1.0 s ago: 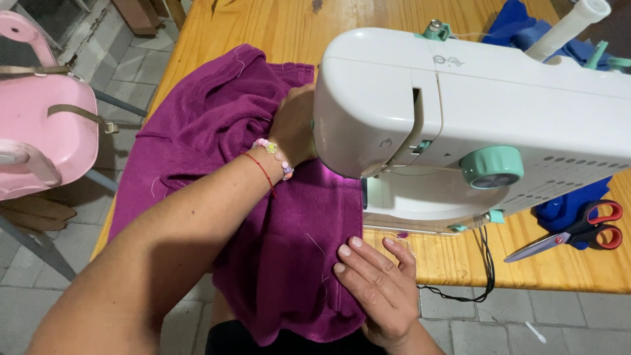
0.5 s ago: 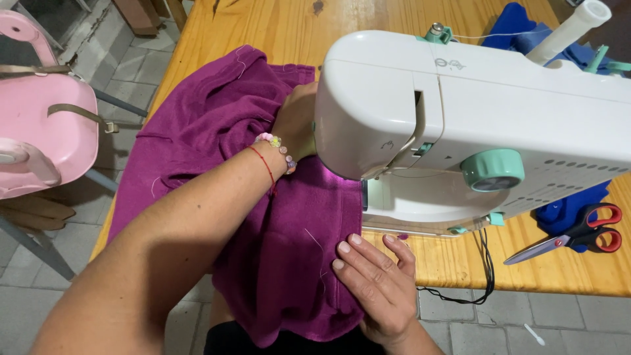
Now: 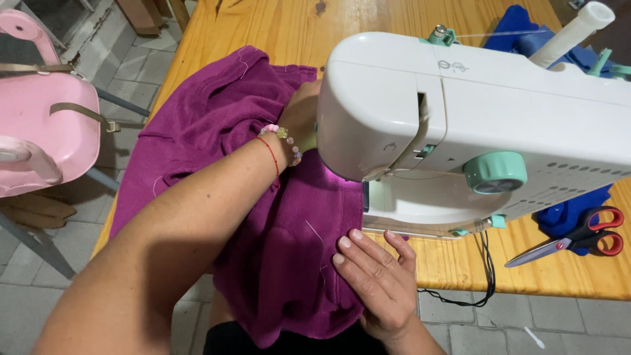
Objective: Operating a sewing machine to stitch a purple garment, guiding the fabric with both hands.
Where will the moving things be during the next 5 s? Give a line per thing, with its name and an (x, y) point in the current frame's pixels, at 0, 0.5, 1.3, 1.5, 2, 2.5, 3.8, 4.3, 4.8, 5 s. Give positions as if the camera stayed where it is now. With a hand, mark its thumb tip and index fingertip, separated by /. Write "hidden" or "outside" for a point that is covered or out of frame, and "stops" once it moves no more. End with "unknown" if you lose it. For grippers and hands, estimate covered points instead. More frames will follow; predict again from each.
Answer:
purple garment: (254, 194) (254, 196) (253, 195) (254, 195) (253, 194) (253, 194) (253, 193) (253, 194) (239, 191) (242, 188)
left hand: (335, 100)/(333, 108) (336, 96)/(336, 103) (336, 91)/(340, 99) (334, 89)/(340, 98) (335, 87)/(337, 104) (335, 91)/(339, 104) (339, 90)/(343, 106) (344, 92)/(342, 110) (294, 153)/(303, 116) (293, 337)/(282, 263)
right hand: (359, 287)/(335, 260) (356, 277)/(334, 256) (358, 267)/(334, 249) (357, 263)/(335, 247) (357, 262)/(334, 243) (357, 257)/(333, 239) (350, 250)/(333, 229) (350, 243)/(334, 223) (346, 277)/(331, 260) (333, 301)/(333, 301)

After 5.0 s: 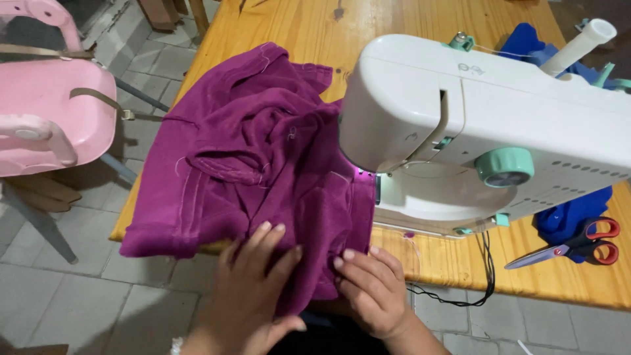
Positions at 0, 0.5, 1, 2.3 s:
purple garment: (261, 173) (258, 191) (261, 175) (259, 190)
left hand: (301, 317)/(295, 245) (181, 149)/(186, 130) (334, 202)/(345, 206) (156, 63)/(160, 25)
right hand: (342, 283)/(341, 285) (351, 293)/(362, 278) (344, 286)/(335, 272) (324, 296)/(331, 259)

